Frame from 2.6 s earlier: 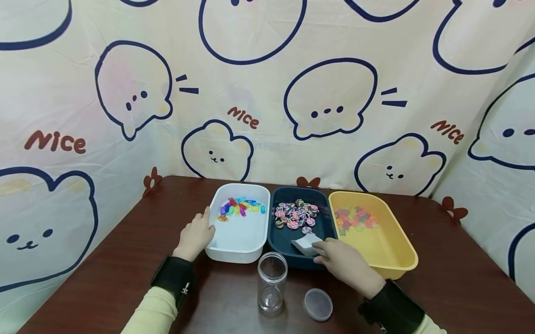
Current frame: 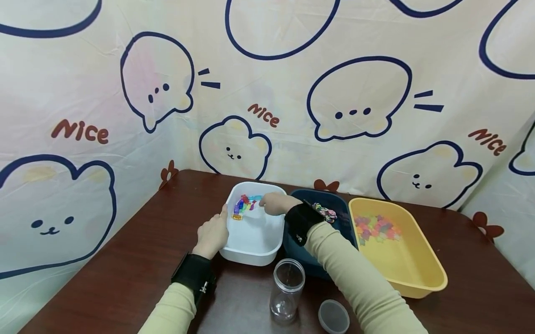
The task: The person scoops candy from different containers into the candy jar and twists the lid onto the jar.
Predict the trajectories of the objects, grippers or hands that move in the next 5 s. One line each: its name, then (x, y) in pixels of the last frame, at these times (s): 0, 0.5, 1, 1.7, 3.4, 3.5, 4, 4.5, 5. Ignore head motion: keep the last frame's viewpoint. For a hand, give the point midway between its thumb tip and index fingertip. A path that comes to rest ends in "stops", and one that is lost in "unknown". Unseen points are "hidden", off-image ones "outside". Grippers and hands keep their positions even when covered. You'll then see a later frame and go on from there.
white plastic scoop: (257, 208) (253, 207) (249, 205) (251, 204) (251, 195) (251, 191) (277, 195) (332, 255) (337, 278)
scoopful of colorful wrapped candies: (246, 203) (245, 201) (245, 200) (247, 200) (248, 193) (248, 187) (273, 194) (328, 253) (332, 278)

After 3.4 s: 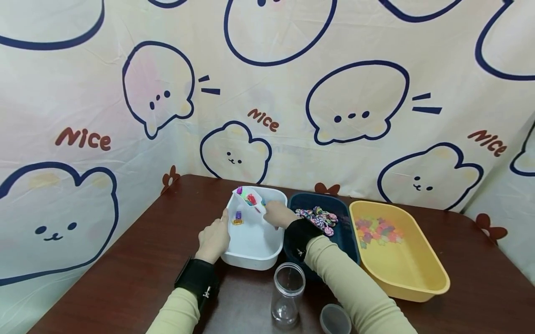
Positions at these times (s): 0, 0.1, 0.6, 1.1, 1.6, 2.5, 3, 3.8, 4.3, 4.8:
white plastic scoop: (252, 199) (252, 194) (277, 199) (332, 258) (337, 280) (340, 281) (338, 277) (338, 273) (338, 272) (332, 272)
scoopful of colorful wrapped candies: (248, 197) (248, 191) (272, 198) (327, 255) (331, 280) (334, 281) (332, 279) (328, 277) (296, 309) (294, 311)
left hand: (234, 219) (234, 219) (235, 219) (235, 220) (234, 215) (305, 283) stops
right hand: (274, 217) (275, 212) (310, 213) (375, 269) (387, 294) (392, 289) (389, 282) (394, 279) (394, 278) (387, 282)

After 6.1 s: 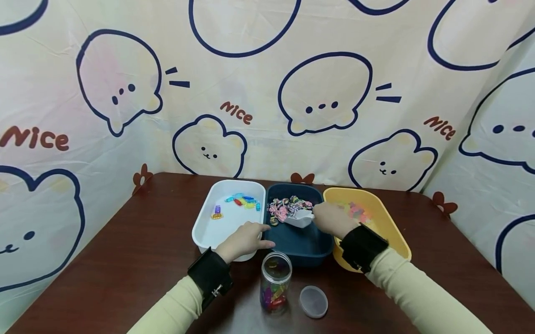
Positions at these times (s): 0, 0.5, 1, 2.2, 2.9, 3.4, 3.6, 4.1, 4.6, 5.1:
white plastic scoop: hidden hidden (283, 212) (284, 206) (289, 193) (300, 190) (310, 197) (328, 222) (324, 258) (316, 263)
scoopful of swirl lollipop candies: (283, 210) (281, 207) (280, 205) (281, 201) (287, 188) (294, 183) (304, 189) (319, 214) (314, 253) (305, 263)
left hand: (281, 238) (281, 238) (281, 238) (281, 238) (282, 238) (281, 239) (281, 238) (281, 235) (270, 234) (290, 264)

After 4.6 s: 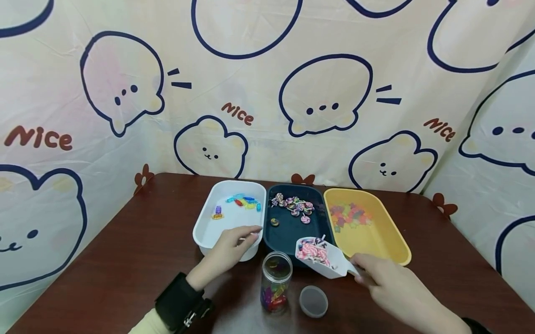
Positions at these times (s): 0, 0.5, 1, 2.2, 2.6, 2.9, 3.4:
scoopful of swirl lollipop candies: (314, 251) (306, 260) (306, 259) (309, 259) (303, 259) (305, 260) (281, 293)
left hand: (271, 234) (290, 264) (294, 263) stops
right hand: (360, 275) (357, 273) (354, 263) (353, 256) (357, 255) (358, 255) (362, 253)

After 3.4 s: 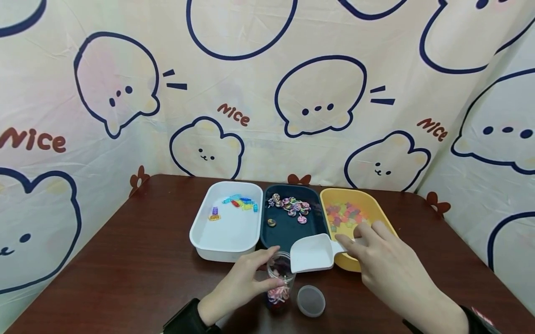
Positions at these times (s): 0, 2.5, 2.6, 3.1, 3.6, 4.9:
white plastic scoop: (314, 253) hidden hidden hidden (335, 210) (344, 207)
scoopful of pastel gummy candies: (344, 215) hidden hidden hidden (333, 206) (343, 204)
left hand: (292, 264) (330, 244) (330, 243) (329, 244) (329, 244) (325, 238)

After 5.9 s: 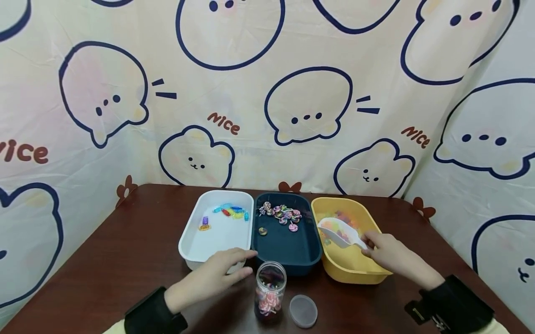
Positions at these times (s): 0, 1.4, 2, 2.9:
white plastic scoop: (341, 233) (305, 262) stops
scoopful of pastel gummy candies: (336, 228) (301, 265) (289, 267) (272, 281)
left hand: (265, 261) (285, 276) stops
right hand: (369, 248) (343, 259) (342, 261) (339, 254)

